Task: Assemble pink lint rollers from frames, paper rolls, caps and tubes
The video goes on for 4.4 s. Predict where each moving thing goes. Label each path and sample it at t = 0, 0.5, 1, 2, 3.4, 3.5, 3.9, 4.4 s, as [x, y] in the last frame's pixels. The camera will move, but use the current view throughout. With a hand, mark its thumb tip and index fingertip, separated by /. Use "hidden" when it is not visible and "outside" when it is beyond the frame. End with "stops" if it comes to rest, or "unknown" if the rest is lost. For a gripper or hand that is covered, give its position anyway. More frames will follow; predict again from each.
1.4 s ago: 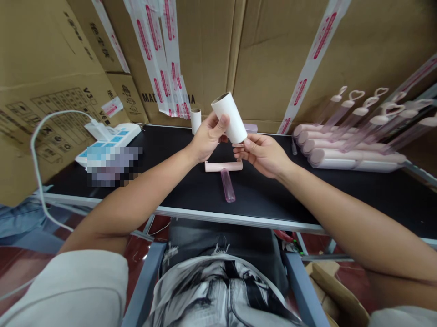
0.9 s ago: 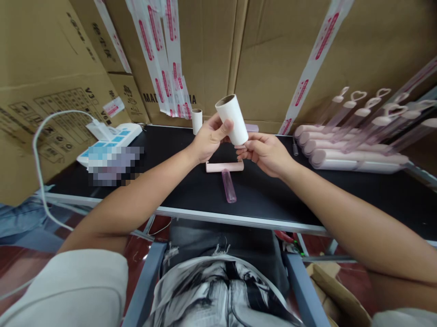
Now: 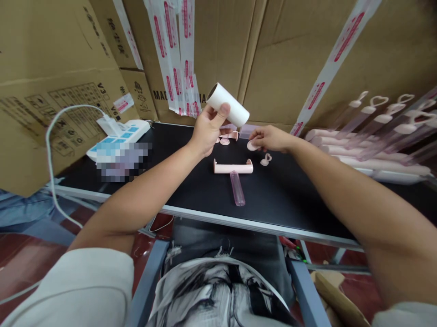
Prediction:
white paper roll: [229, 105] [231, 110] [238, 131] [280, 130] [298, 121] stops
pink roller frame: [234, 168] [234, 168] [234, 168] [237, 169] [276, 117] [270, 133] [259, 138] [258, 138]
translucent purple handle tube: [237, 189] [237, 189] [237, 189] [237, 189] [345, 89] [318, 108] [280, 129] [278, 126]
left hand: [230, 97]/[228, 102] [235, 103]/[232, 109] [249, 137]/[235, 126] [243, 172]/[231, 170] [266, 120]/[265, 119] [262, 129]/[263, 127] [254, 136]/[253, 135] [251, 147]/[248, 147]
right hand: [247, 149]/[249, 142] [253, 148]/[257, 147] [244, 137]/[245, 119] [279, 126]/[285, 118] [314, 101]/[326, 110] [296, 116]/[309, 121] [267, 137]/[273, 140] [267, 128]/[272, 135]

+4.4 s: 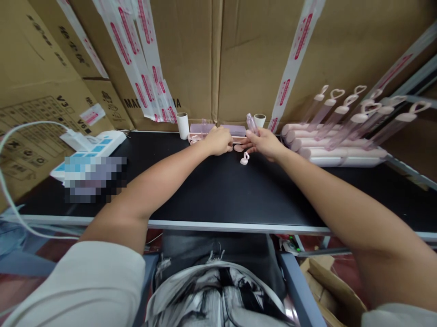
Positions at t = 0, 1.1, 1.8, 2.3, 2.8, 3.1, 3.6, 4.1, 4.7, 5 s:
pink heart hook cap: [244, 159] [229, 141] stops
left hand: [231, 148]/[229, 148] [231, 139]/[230, 139] [217, 128]/[217, 128] [210, 142]/[206, 127] [208, 137]/[204, 125] [210, 135]/[204, 123] [212, 135]/[203, 122] [187, 126]/[193, 123] [184, 138]/[193, 130] [188, 142]/[195, 130]
right hand: [242, 128]/[248, 135] [240, 137]/[244, 140] [242, 137]/[245, 139] [240, 138]/[245, 139] [240, 140]/[245, 140] [240, 141]/[244, 140] [240, 141]/[245, 140] [256, 118]/[256, 114] [221, 140]/[212, 134] [220, 145]/[211, 134]

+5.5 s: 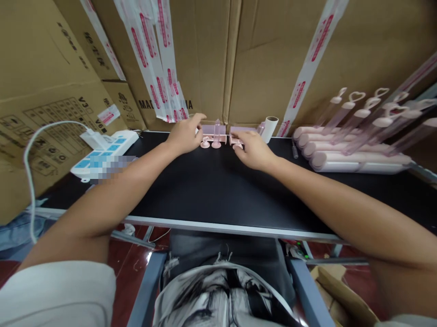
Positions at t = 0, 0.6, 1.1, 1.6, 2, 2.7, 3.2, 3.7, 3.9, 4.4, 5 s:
white paper roll: hidden hidden [276, 149] [263, 127] [250, 141] [202, 139] [198, 139] [219, 156] [231, 161] [234, 163] [223, 145]
pink roller frame: hidden hidden [282, 136] [278, 121] [262, 134] [216, 137] [210, 140] [227, 165] [231, 179] [235, 182] [234, 173]
translucent purple handle tube: hidden hidden [331, 120] [311, 116] [295, 125] [243, 143] [233, 148] [240, 185] [251, 198] [248, 207] [243, 196]
translucent purple roller cover: hidden hidden [273, 150] [212, 134] [215, 147] [211, 150] stops
pink heart hook cap: hidden hidden [378, 89] [341, 107] [325, 108] [273, 140] [254, 160] [263, 171] stops
left hand: [200, 132]/[205, 119] [215, 127]/[218, 122] [251, 168]/[246, 146] [212, 148]/[208, 126] [212, 154]/[214, 139] [225, 139]/[215, 128] [217, 139]/[207, 126] [233, 166]/[231, 151] [245, 175]/[242, 160] [247, 180]/[246, 162] [238, 154]/[229, 140]
right hand: [237, 147]/[228, 136] [345, 144]/[355, 142] [300, 118]/[309, 128] [302, 96]/[295, 118] [279, 114]/[277, 128] [264, 136]/[257, 144] [246, 164]/[249, 163] [244, 158]/[242, 146] [242, 170]/[243, 155] [252, 170]/[250, 156] [243, 162]/[245, 158]

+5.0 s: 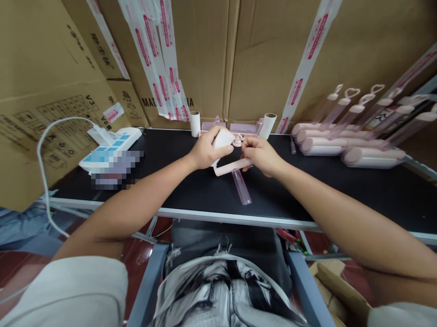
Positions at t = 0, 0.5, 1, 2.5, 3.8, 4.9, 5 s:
white paper roll: [223, 140] [219, 137] [224, 147] [239, 138] [247, 137] [211, 124] [187, 123]
translucent purple handle tube: [241, 187] [228, 190] stops
round pink end cap: hidden hidden [244, 148] [259, 130] hidden [217, 162] [217, 162]
round pink end cap: hidden hidden hidden [219, 136] [203, 160] [206, 164] [206, 164]
left hand: [236, 148]/[229, 135] [227, 155]/[224, 136] [224, 160]/[225, 136] [234, 145]/[217, 132] [200, 168]/[201, 162] [203, 115]/[194, 107] [190, 107]/[179, 102]
right hand: [241, 156]/[243, 152] [234, 155]/[231, 140] [240, 151]/[235, 141] [264, 122]/[259, 122] [265, 121]/[262, 131] [249, 140]/[249, 137] [242, 151]/[242, 148]

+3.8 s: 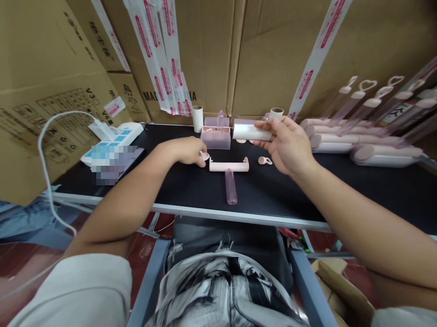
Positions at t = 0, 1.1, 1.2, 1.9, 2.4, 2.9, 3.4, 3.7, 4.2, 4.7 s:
white paper roll: [252, 133] [214, 119] [189, 118] [187, 130] stops
pink roller frame: [229, 166] [229, 166] [229, 166] [240, 169] [250, 142] [250, 159] [255, 148] [250, 150] [292, 140] [209, 142]
translucent purple handle tube: [231, 186] [231, 186] [231, 186] [239, 192] [231, 143] hidden hidden hidden [215, 130] [184, 105]
left hand: [202, 165]/[203, 158] [205, 109]/[196, 101] [193, 101]/[180, 95] [209, 106]/[200, 117] [245, 153]/[243, 152] [246, 161]/[244, 159] [257, 154]/[241, 148] [255, 158]/[241, 157] [226, 130]/[214, 142] [207, 106]/[188, 116]
right hand: [271, 115]/[268, 126] [254, 135]/[254, 132] [246, 147]/[246, 144] [238, 169]/[245, 176] [259, 135]/[254, 138] [246, 161]/[238, 162] [252, 150]/[243, 148] [252, 153]/[240, 150] [277, 148]/[262, 141] [221, 140]/[221, 142]

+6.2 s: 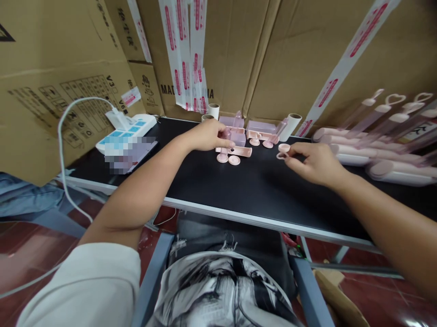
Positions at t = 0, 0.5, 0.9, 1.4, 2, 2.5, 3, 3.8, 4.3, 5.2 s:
pink heart hook cap: [283, 151] [243, 140] [234, 156] [235, 156] [235, 156] [235, 156] hidden hidden hidden hidden
pink lint roller with heart handle: hidden hidden hidden [396, 170] [405, 173] [390, 173] [339, 129] [348, 130] [343, 133] [316, 135]
translucent purple roller cover: hidden hidden hidden [395, 175] [396, 175] [375, 179] [304, 141] [274, 146] [269, 146] hidden
left hand: [233, 148]/[221, 145] [232, 152]/[225, 143] [232, 139]/[225, 129] [224, 142]/[217, 126] [235, 102]/[218, 114] [282, 183]/[284, 163] [302, 155]/[298, 135] [273, 154]/[283, 137] [251, 153]/[260, 131] [309, 143]/[297, 129]
right hand: [285, 159]/[288, 163] [246, 144]/[253, 145] [240, 151]/[236, 153] [276, 137]/[271, 137] [409, 162]/[425, 169] [406, 170]/[411, 168] [352, 113]/[345, 125] [364, 116]/[353, 130] [357, 117]/[347, 132] [391, 112]/[350, 127]

